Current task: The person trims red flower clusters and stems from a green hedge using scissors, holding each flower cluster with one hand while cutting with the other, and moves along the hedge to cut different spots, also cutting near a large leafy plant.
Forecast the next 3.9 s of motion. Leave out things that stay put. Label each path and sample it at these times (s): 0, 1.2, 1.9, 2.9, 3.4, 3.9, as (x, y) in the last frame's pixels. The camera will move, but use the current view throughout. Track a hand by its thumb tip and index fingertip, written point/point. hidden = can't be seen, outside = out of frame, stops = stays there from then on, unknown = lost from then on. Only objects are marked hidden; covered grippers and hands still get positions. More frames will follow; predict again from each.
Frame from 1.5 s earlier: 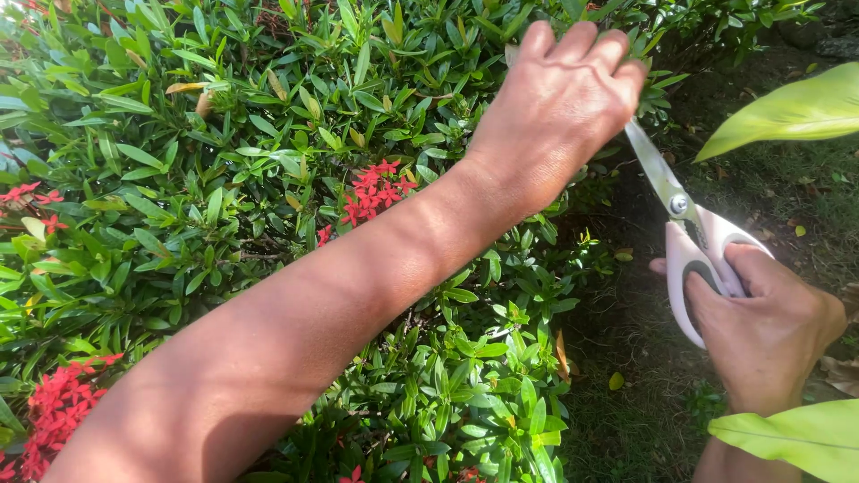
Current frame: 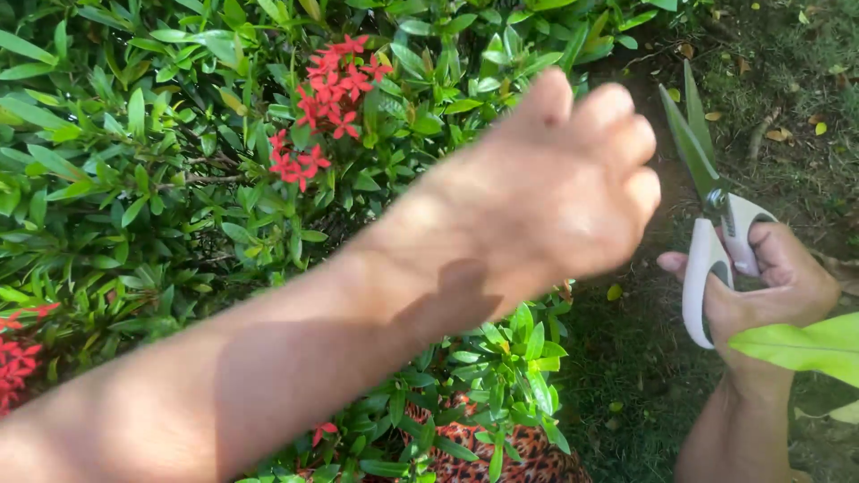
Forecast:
scissors with pale pink handles: (718, 208) (704, 308) (645, 412) (648, 384) (627, 380) (614, 372)
left hand: (583, 211)/(588, 198) (512, 424)/(549, 386) (520, 347)/(525, 336) (509, 408)/(533, 382) (519, 363)/(529, 341) (514, 372)/(551, 362)
right hand: (695, 240)/(712, 238) (691, 343)/(696, 315) (688, 439)/(692, 416) (657, 417)/(686, 393) (623, 417)/(663, 399) (646, 402)/(653, 403)

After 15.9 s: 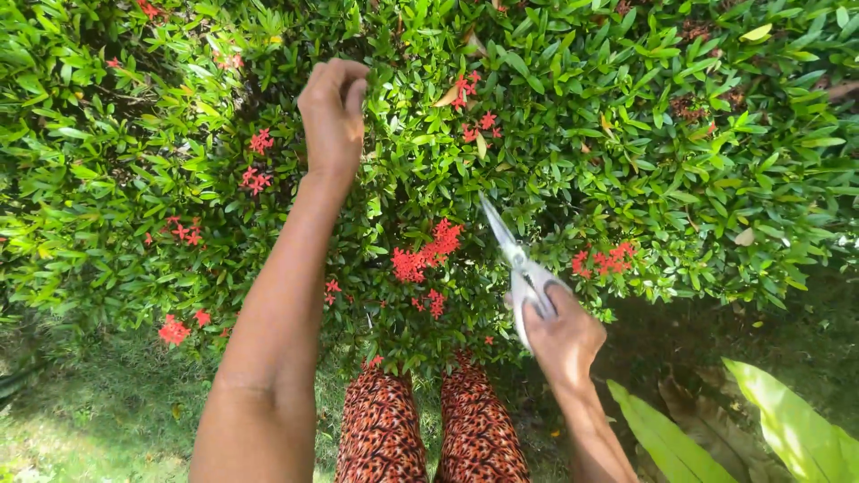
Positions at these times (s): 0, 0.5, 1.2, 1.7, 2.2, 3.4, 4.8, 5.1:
scissors with pale pink handles: (521, 264) (459, 158) (437, 133) (480, 265) (479, 366) (627, 389) (664, 450) (644, 460)
left hand: (358, 82)/(360, 76) (346, 115)/(348, 92) (351, 101)/(358, 79) (363, 206)/(351, 166) (387, 250)/(390, 220) (503, 341)/(505, 329) (609, 380)/(614, 343) (677, 391)/(652, 362)
right hand: (521, 295)/(538, 283) (461, 199)/(489, 180) (447, 172)/(467, 170) (459, 295)/(466, 306) (480, 391)/(470, 412) (607, 413)/(605, 420) (630, 473)/outside outside

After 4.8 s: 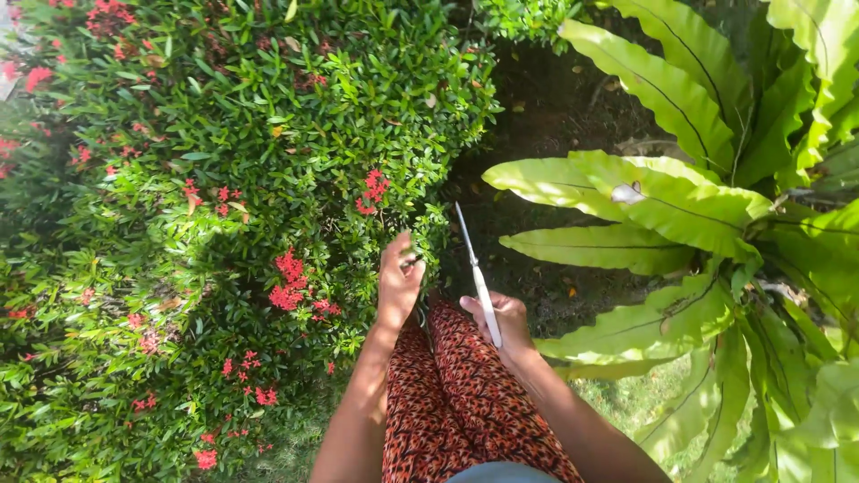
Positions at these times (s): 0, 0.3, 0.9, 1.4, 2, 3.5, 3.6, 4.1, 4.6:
scissors with pale pink handles: (476, 271) (470, 287) (490, 335) (518, 356) (641, 462) outside outside outside outside
thin dry twig: hidden hidden hidden hidden hidden hidden hidden (780, 473) outside
left hand: (424, 261)/(412, 237) (411, 244)/(409, 236) outside outside (689, 390)/(714, 341) (648, 337)/(670, 313) (678, 374)/(704, 352) (650, 405)/(682, 397) (698, 439)/(723, 441)
right hand: (465, 302)/(472, 309) (462, 319)/(468, 324) (482, 372)/(490, 379) (520, 402)/(529, 406) (639, 481)/(620, 458) outside outside outside outside

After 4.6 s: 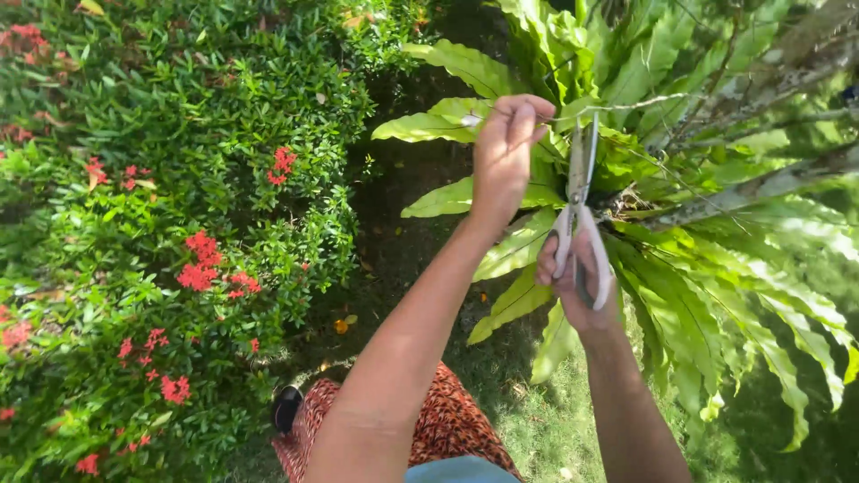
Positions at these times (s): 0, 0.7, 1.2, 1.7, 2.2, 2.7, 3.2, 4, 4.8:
scissors with pale pink handles: (578, 205) (561, 170) (527, 196) (453, 235) (394, 201) (336, 185) (350, 47) (357, 40) (344, 83)
thin dry twig: (591, 110) (525, 112) (456, 133) hidden hidden hidden hidden hidden hidden
left hand: (527, 100)/(541, 102) (516, 105)/(532, 108) (437, 136)/(452, 135) (372, 298)/(361, 292) (366, 369)/(351, 359) (368, 343)/(356, 340) (389, 317)/(376, 317) (392, 263)/(387, 258) (248, 85)/(237, 83)
right hand: (586, 229)/(550, 242) (583, 204)/(551, 231) (528, 226)/(512, 242) (458, 258)/(454, 268) (393, 231)/(395, 233) (338, 212)/(340, 214) (353, 81)/(353, 83) (362, 64)/(367, 72) (354, 104)/(364, 93)

